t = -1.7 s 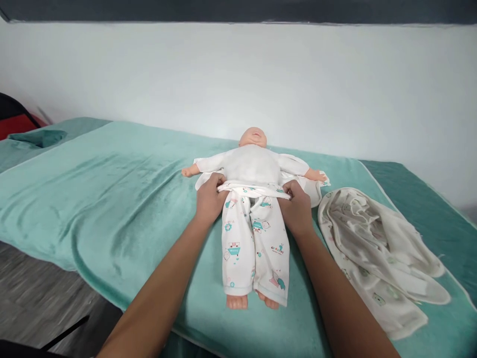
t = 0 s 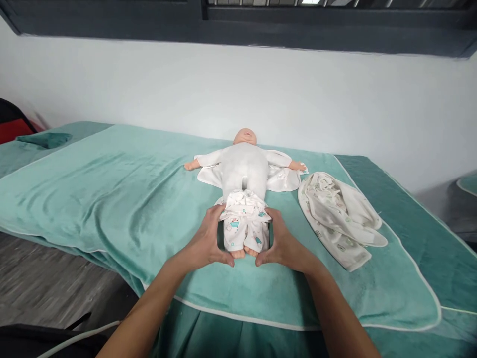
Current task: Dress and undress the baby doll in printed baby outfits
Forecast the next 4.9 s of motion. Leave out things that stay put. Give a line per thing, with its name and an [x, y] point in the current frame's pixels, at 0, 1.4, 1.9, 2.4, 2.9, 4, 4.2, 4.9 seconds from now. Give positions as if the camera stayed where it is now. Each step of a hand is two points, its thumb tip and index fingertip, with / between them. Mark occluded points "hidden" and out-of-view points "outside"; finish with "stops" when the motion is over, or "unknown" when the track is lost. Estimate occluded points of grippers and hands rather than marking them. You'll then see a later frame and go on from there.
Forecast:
baby doll with white cloth body: [244, 165] [244, 165] [244, 165] [244, 165] [244, 165] [244, 165] [245, 163] [203, 137]
white baby pants with teal print: [245, 221] [227, 300] [226, 249] [202, 236] [203, 257] [197, 224] [201, 225] [201, 225]
left hand: [238, 267]/[226, 204] outside/[177, 323] [189, 239]/[177, 235] [179, 235]/[163, 206] [151, 168]/[111, 176] [202, 177]/[200, 168] [223, 170]/[219, 161] [192, 131]/[199, 144]
right hand: [252, 266]/[262, 209] outside/[259, 315] [236, 252]/[256, 243] [225, 187]/[225, 194] unknown

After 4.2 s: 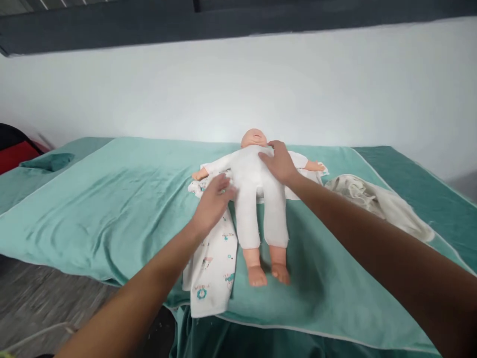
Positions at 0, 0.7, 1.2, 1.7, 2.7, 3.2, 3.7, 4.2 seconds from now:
baby doll with white cloth body: [257, 172] [200, 142] [173, 150] [178, 157] stops
white baby pants with teal print: [213, 254] [213, 254] [213, 254] [213, 231] [299, 227] [248, 230] outside outside
white baby shirt with teal print: [300, 177] [300, 177] [300, 177] [250, 169] hidden [270, 234] outside outside
left hand: [235, 186]/[228, 174] [196, 144]/[204, 157] [163, 154]/[171, 164] [209, 193]/[201, 199] [265, 165]/[258, 134] [227, 226]/[221, 199] outside outside
right hand: [260, 153]/[265, 144] [219, 124]/[227, 132] [179, 132]/[185, 129] [240, 154]/[250, 159] [294, 205]/[279, 201] [260, 231]/[238, 215] [286, 192]/[280, 189] [284, 195]/[281, 193]

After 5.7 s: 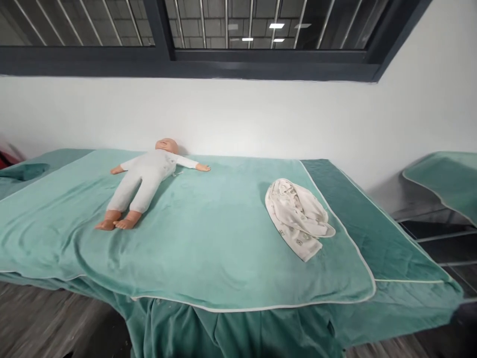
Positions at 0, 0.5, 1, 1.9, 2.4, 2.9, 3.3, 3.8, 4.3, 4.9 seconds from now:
cream baby shirt with faint print: [298, 227] [298, 227] [298, 227] [291, 230] [256, 216] [222, 209] [222, 209] [221, 209] [222, 210] [211, 203]
crumpled cream baby pants with green print: [288, 199] [288, 199] [288, 199] [288, 197] [300, 208] [314, 221] [309, 219] [312, 225] [315, 231] [321, 233]

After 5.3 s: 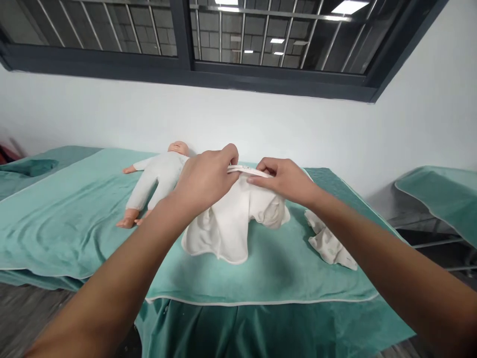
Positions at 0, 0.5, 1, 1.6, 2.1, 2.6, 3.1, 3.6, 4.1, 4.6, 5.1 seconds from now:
cream baby shirt with faint print: [231, 214] [245, 196] [244, 212] [239, 219] [240, 204] stops
left hand: [238, 171]/[231, 167] [200, 173]/[199, 168] [208, 180]/[205, 175] [229, 198]/[224, 190] [229, 186]/[223, 178] [229, 186]/[223, 181] [230, 188]/[222, 184] [231, 191]/[221, 185] [231, 194]/[222, 187] [231, 198]/[222, 190] [231, 202]/[224, 194]
right hand: [249, 176]/[259, 179] [297, 175]/[285, 173] [279, 180]/[274, 173] [248, 199]/[255, 190] [250, 187]/[256, 178] [250, 187]/[255, 183] [242, 190]/[248, 184] unknown

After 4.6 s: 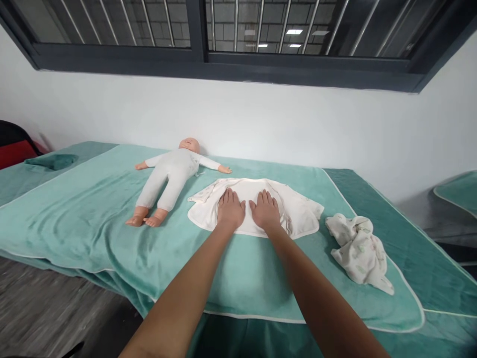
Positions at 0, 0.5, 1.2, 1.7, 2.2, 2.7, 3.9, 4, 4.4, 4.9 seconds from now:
left hand: [243, 200]/[234, 191] [243, 204]/[235, 195] [239, 207]/[235, 199] [202, 201]/[199, 187] [192, 187]/[191, 185] [191, 191]/[187, 181] [202, 199]/[203, 193] [200, 196]/[199, 189] [162, 176]/[158, 170] [171, 160]/[180, 170]

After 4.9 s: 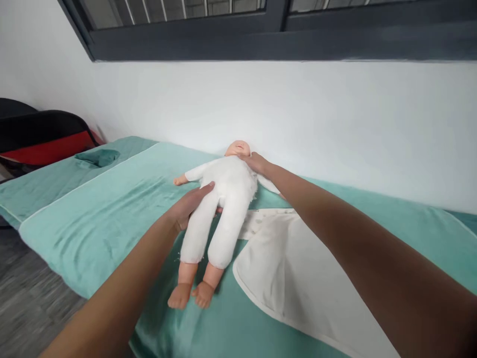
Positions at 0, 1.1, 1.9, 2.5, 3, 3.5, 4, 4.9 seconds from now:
baby doll with white cloth body: [229, 181] [347, 259] [373, 272] [368, 264] [376, 278] [359, 259] [329, 258] [331, 254]
cream baby shirt with faint print: [313, 273] [313, 273] [291, 266] [291, 270] [290, 264] [289, 269] [385, 326] [347, 291]
right hand: [238, 152]/[247, 156] [338, 213]/[337, 198] [291, 235]/[299, 228] [291, 236]/[298, 233] [353, 229]/[340, 218] [413, 258]/[397, 242] [381, 271]/[361, 232] [390, 265]/[370, 245]

